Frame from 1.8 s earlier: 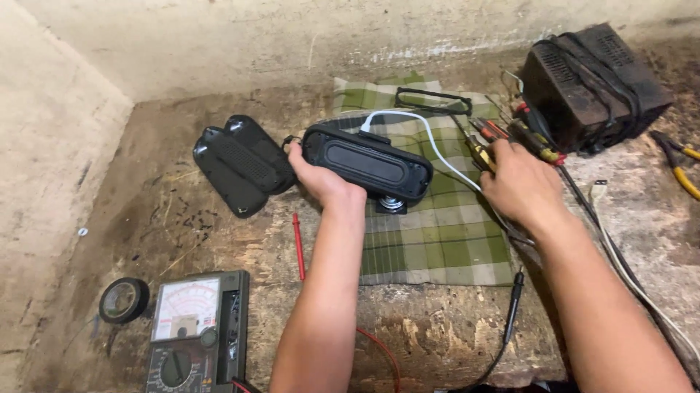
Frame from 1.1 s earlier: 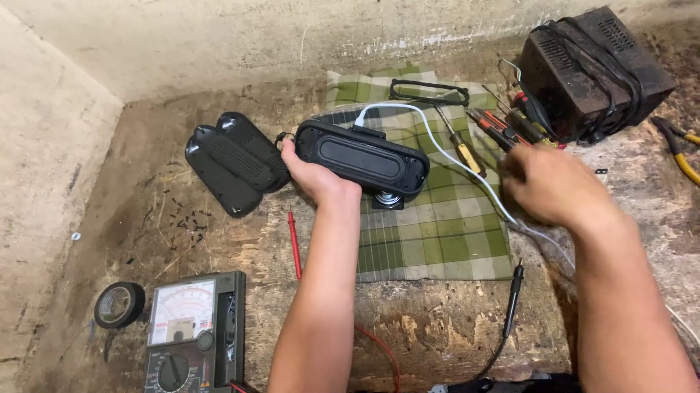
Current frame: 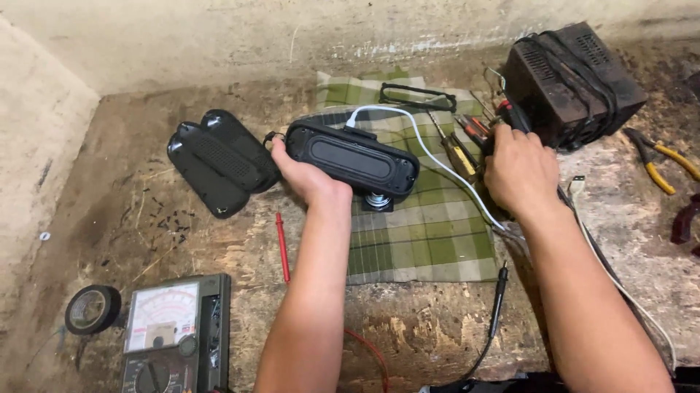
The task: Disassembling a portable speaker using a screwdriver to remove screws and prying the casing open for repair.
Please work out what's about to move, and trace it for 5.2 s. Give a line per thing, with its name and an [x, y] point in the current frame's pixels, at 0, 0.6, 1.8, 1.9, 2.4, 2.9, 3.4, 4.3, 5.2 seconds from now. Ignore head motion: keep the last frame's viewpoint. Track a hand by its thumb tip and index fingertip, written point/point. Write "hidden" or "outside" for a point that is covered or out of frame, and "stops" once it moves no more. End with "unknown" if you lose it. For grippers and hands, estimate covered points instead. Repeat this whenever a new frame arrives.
black portable speaker body: [352, 159] [356, 159] [355, 159] [354, 159] [357, 157] [361, 159] [359, 157] [364, 137] [379, 134]
small square-framed speaker driver: [378, 202] [378, 202] [378, 202] [378, 202] [378, 202] [378, 202] [378, 202] [378, 202] [399, 186]
orange and black utility knives: [477, 131] [482, 128] [451, 204] [451, 202] [444, 206] [438, 210] [451, 207] [481, 139] [514, 158]
left hand: [276, 137]/[304, 132] [279, 140]/[303, 136] [280, 136]/[299, 135] [279, 137]/[301, 137] [281, 145]/[294, 144] [284, 143]/[296, 135] [285, 139]/[293, 128] [301, 111]/[301, 117] [323, 107]/[327, 117]
right hand: [490, 163]/[499, 139] [487, 141]/[489, 106] [433, 193]/[420, 169] [430, 192]/[418, 167] [433, 192]/[429, 158] [425, 196]/[427, 171] [431, 188]/[424, 163] [477, 152]/[482, 117] [445, 140]/[437, 124]

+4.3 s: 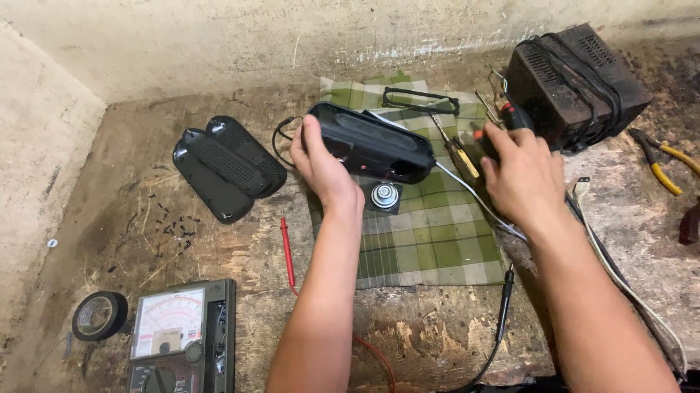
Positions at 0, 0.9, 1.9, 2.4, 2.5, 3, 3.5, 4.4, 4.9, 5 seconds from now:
black portable speaker body: [369, 143] [384, 139] [388, 148] [388, 148] [386, 150] [371, 159] [378, 157] [370, 155] [379, 154] [377, 151]
small square-framed speaker driver: [384, 196] [407, 191] [418, 199] [419, 200] [409, 206] [382, 211] [388, 212] stops
orange and black utility knives: [488, 144] [518, 164] stops
left hand: [306, 118]/[306, 124] [328, 114]/[332, 123] [343, 107]/[338, 130] [340, 113]/[338, 134] [332, 119]/[334, 138] [306, 117]/[336, 134] [311, 122]/[327, 132] [303, 106]/[321, 122] [342, 110]/[333, 117] [344, 107]/[335, 115]
right hand: [483, 157]/[487, 122] [451, 145]/[442, 129] [422, 171]/[423, 156] [424, 168]/[420, 156] [426, 174]/[418, 162] [417, 190]/[418, 150] [426, 183]/[421, 151] [412, 199]/[409, 158] [427, 198]/[433, 143] [431, 192]/[434, 171]

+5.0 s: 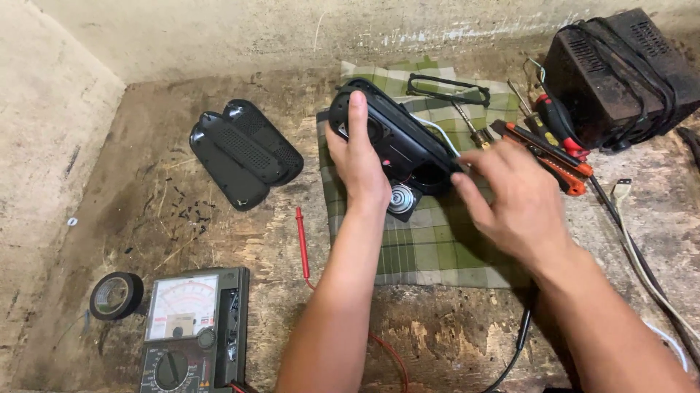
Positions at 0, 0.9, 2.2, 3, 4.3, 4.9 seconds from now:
black portable speaker body: [396, 138] [411, 133] [410, 138] [412, 139] [383, 147] [390, 146]
left hand: [363, 88]/[353, 98] [405, 97]/[372, 97] [414, 106]/[371, 99] [406, 112]/[374, 99] [310, 114]/[340, 105] [306, 118]/[338, 111]
right hand: [451, 183]/[456, 160] [443, 204]/[445, 192] [443, 199]/[442, 189] [499, 150]/[484, 141] [461, 171]/[458, 159] [461, 153]/[459, 167]

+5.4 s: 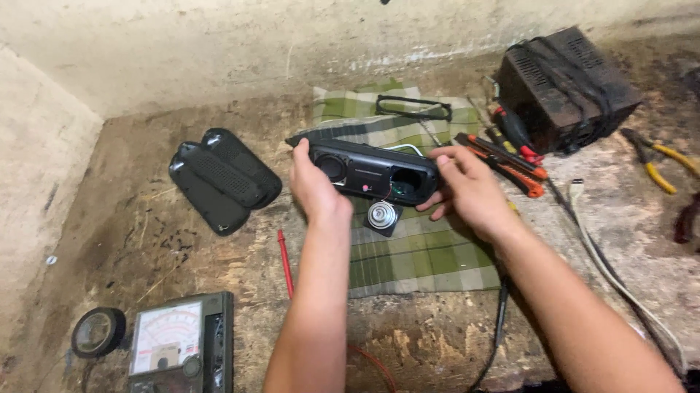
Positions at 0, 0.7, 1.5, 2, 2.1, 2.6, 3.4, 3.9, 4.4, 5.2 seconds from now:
black portable speaker body: [370, 172] [372, 172] [378, 173] [371, 180] [366, 177] [373, 172] [372, 171] [371, 182] [375, 156] [375, 154]
small square-framed speaker driver: [382, 216] [382, 216] [382, 216] [382, 216] [382, 216] [397, 196] [420, 172] [418, 185] [419, 156] [417, 150]
left hand: [303, 133]/[313, 141] [320, 138]/[285, 142] [414, 172]/[391, 158] [352, 142]/[343, 129] [305, 138]/[292, 129] [353, 147]/[330, 152] [358, 140]/[334, 157] [348, 133]/[323, 159] [391, 193]/[388, 128] [395, 187]/[394, 132]
right hand: [441, 158]/[430, 158] [457, 169]/[447, 159] [489, 174]/[490, 164] [456, 169]/[459, 161] [420, 202]/[415, 190] [403, 211]/[400, 181] [413, 197]/[427, 152] [413, 203]/[410, 159] [418, 175]/[415, 133] [419, 171]/[414, 131]

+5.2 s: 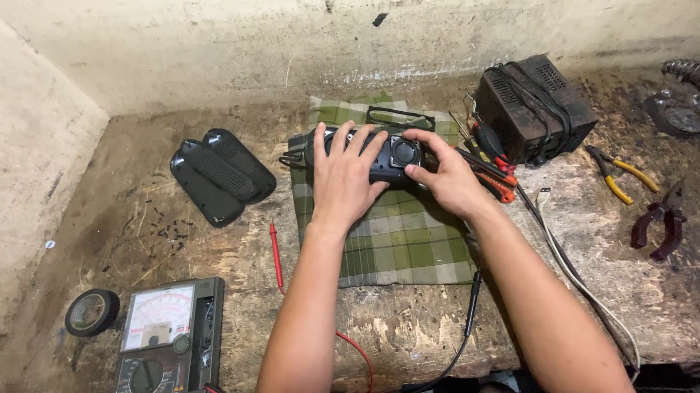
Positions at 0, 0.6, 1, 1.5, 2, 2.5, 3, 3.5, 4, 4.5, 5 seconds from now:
small square-framed speaker driver: [405, 153] [404, 153] [403, 154] [400, 145] [403, 146] [412, 143] [410, 155] [409, 153] [421, 151] [417, 143] [407, 151]
right hand: [405, 172]/[402, 136] [408, 172]/[406, 137] [407, 173]/[406, 138] [415, 151]/[415, 132] [405, 161]/[420, 122] [412, 158]/[419, 152] [415, 182]/[413, 146] [415, 168]/[421, 160] [414, 163]/[419, 142] [421, 148]/[423, 136] [406, 165]/[408, 157]

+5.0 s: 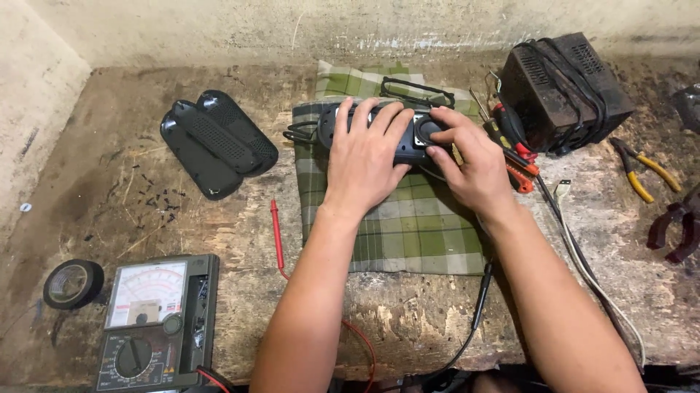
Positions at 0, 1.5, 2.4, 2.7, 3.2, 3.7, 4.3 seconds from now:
black portable speaker body: [385, 133] [392, 158] [386, 154] [382, 132] [387, 133] [389, 138] [389, 139]
small square-framed speaker driver: [430, 130] hidden [420, 167] [413, 127] [417, 130] [422, 140] [421, 135]
screwdriver with pale yellow and black handle: hidden [446, 117] [462, 133] [500, 131] [481, 150] stops
left hand: [405, 165]/[409, 112] [434, 183]/[397, 133] [433, 160]/[393, 137] [430, 114]/[385, 133] [429, 117]/[388, 133] [451, 131]/[420, 123] [453, 144]/[409, 113]
right hand: [428, 146]/[432, 137] [462, 148]/[453, 129] [471, 149]/[474, 140] [500, 144]/[493, 121] [480, 163]/[469, 137] [473, 161]/[464, 137] [475, 161]/[466, 136]

